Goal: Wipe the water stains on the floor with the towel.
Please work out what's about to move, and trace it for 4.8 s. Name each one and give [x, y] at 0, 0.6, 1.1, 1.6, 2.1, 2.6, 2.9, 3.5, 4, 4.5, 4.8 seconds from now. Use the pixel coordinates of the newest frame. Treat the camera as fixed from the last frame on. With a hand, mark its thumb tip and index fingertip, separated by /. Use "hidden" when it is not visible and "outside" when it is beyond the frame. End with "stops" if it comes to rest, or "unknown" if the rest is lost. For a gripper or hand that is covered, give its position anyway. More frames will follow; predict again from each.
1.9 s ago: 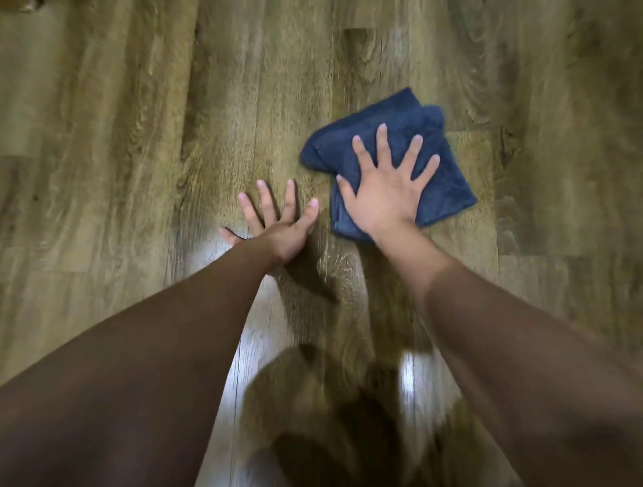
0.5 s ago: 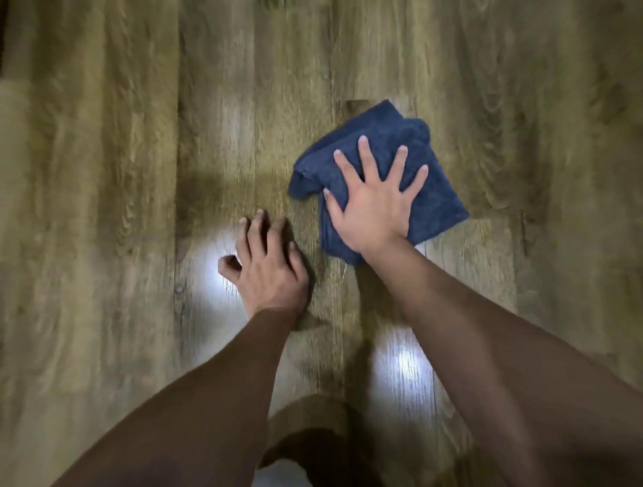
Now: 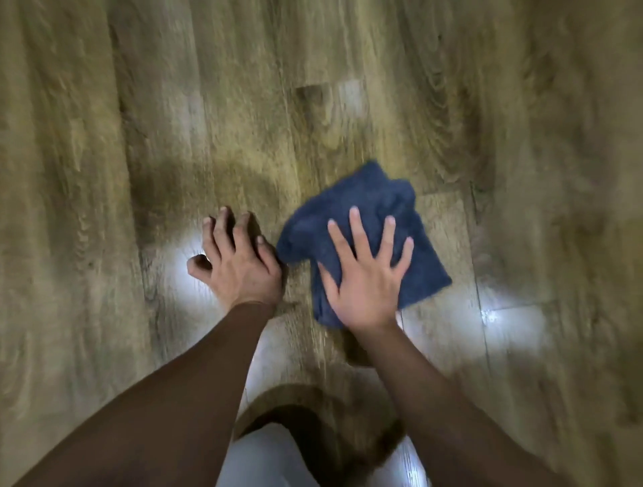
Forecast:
blue folded towel: [364, 243] [488, 223] [455, 182] [464, 232] [511, 69] [434, 283] [505, 232] [442, 232] [422, 191] [353, 220] [301, 296]
left hand: [257, 241]/[242, 219] [359, 173]/[352, 156] [360, 170]/[350, 155] [372, 124]/[364, 112] [372, 124]/[365, 108] [372, 124]/[366, 107] [372, 126]/[368, 109] [372, 125]/[368, 105] [223, 201]/[215, 186] [225, 201]/[218, 180] [223, 200]/[217, 180]
right hand: [324, 263]/[338, 222] [448, 203]/[478, 179] [411, 195]/[434, 158] [416, 241]/[440, 201] [473, 54]/[499, 33] [391, 297]/[415, 254] [458, 232]/[487, 199] [394, 241]/[414, 204] [380, 199]/[392, 163] [310, 241]/[320, 198] [274, 326]/[266, 286]

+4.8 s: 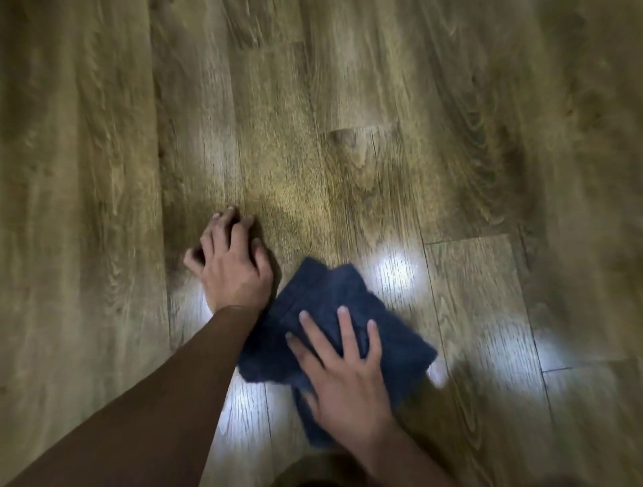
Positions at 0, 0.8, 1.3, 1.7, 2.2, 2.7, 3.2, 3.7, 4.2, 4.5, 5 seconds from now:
blue folded towel: [334, 347] [362, 294] [378, 209] [377, 189] [348, 333] [260, 174] [318, 326] [535, 242] [490, 436] outside [540, 444]
left hand: [254, 244]/[249, 224] [256, 244]/[250, 227] [255, 243]/[250, 226] [255, 243]/[249, 226] [187, 286]/[174, 271] [195, 287]/[180, 273] [189, 286]/[178, 274] [414, 295]/[419, 270] [481, 300]/[485, 283] [473, 303]/[474, 287] [475, 305]/[477, 287]
right hand: [305, 382]/[296, 335] [322, 334]/[324, 280] [340, 225]/[347, 188] [338, 211]/[344, 178] [306, 366]/[305, 321] [218, 200]/[221, 164] [290, 365]/[283, 320] [490, 243]/[508, 215] [445, 461]/[459, 407] [637, 326]/outside [488, 449]/[511, 406]

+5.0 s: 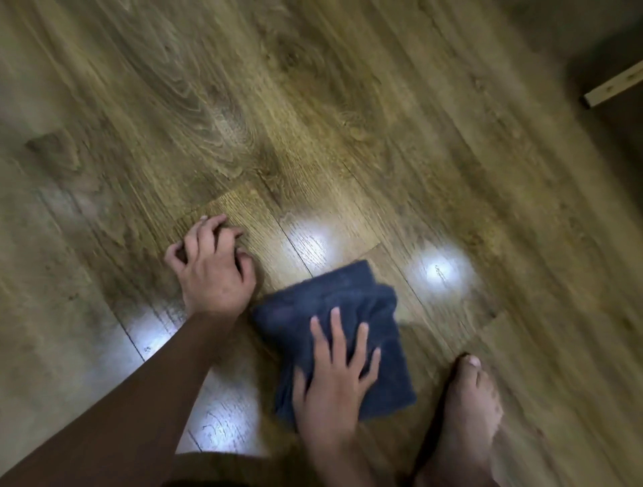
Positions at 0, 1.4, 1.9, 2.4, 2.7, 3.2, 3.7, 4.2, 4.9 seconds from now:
blue folded towel: [337, 343] [336, 211] [347, 129] [303, 218] [296, 70] [278, 181] [290, 63] [276, 143] [278, 146]
left hand: [239, 256]/[238, 239] [230, 160]/[222, 138] [231, 163]/[223, 139] [217, 119]/[161, 50] [217, 118]/[160, 50] [215, 119]/[158, 49] [217, 117]/[156, 47] [209, 124]/[154, 47] outside
right hand: [297, 370]/[310, 325] [302, 225]/[311, 190] [315, 142]/[323, 112] [271, 235]/[260, 181] [259, 72]/[271, 47] [238, 208]/[249, 170] [254, 69]/[267, 46] [243, 159]/[256, 130] [237, 160]/[257, 137]

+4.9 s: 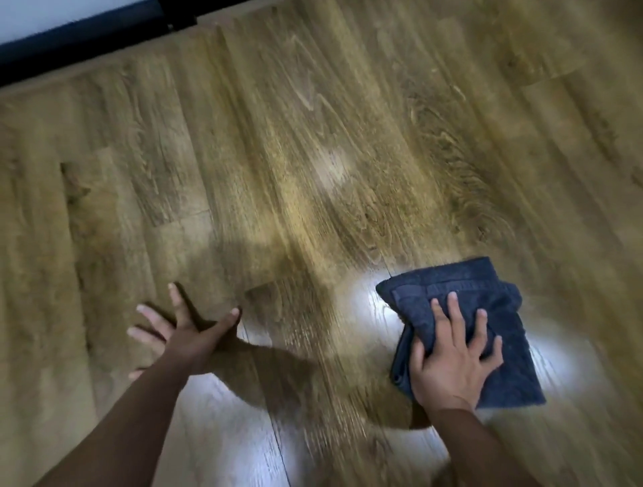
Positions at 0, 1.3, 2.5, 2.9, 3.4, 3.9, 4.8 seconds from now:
blue folded towel: [462, 333] [320, 451] [275, 406] [273, 259] [249, 439] [320, 281] [343, 293]
left hand: [244, 308]/[173, 280] [176, 325]/[158, 311] [142, 473]/[127, 443] [146, 469]/[130, 442] [134, 479]/[122, 444] [140, 476]/[123, 444] [142, 473]/[125, 443]
right hand: [418, 339]/[434, 308] outside/[292, 463] [262, 444]/[242, 402] [238, 274]/[243, 247] [239, 484]/[222, 447] [290, 298]/[295, 268] [313, 305]/[322, 273]

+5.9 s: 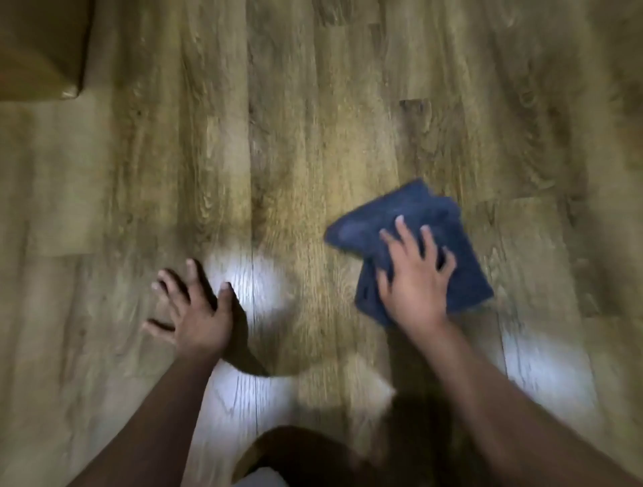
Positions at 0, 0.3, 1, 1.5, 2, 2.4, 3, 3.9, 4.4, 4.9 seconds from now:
blue folded towel: [412, 253] [435, 183] [347, 236] [367, 202] [372, 309] [467, 306] [508, 406] outside outside outside
left hand: [220, 284]/[188, 263] [226, 281]/[191, 259] [226, 283]/[191, 258] [228, 283]/[190, 257] [225, 281]/[192, 258] [320, 377]/[283, 350] [327, 393]/[286, 358] [395, 456]/[355, 401] [421, 446]/[419, 383] [515, 378]/[492, 342]
right hand: [380, 273]/[384, 237] [399, 181]/[413, 162] [320, 262]/[320, 226] [333, 221]/[334, 191] [357, 342]/[346, 307] [427, 322]/[430, 289] [484, 425]/[476, 386] outside [593, 448]/[601, 415] outside

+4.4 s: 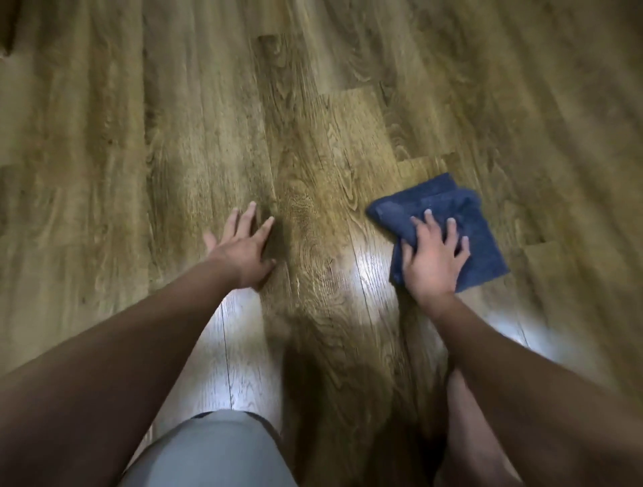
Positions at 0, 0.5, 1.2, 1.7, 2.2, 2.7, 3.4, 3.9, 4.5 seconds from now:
blue folded towel: [439, 233] [352, 307] [434, 142] [422, 66] [396, 89] [388, 154] [378, 127] [342, 8] [319, 80]
left hand: [276, 259]/[270, 214] [346, 205]/[335, 190] [340, 156]/[327, 147] [339, 161]/[326, 145] [340, 162]/[328, 145] [340, 165]/[327, 161] [264, 62]/[254, 59] [264, 66]/[257, 57] [264, 68]/[257, 56]
right hand: [405, 243]/[413, 222] [340, 347]/[336, 310] [413, 152]/[417, 136] [399, 70]/[406, 59] [373, 107]/[376, 88] [365, 177]/[368, 150] [351, 139]/[357, 124] [320, 25]/[324, 9] [307, 86]/[298, 82]

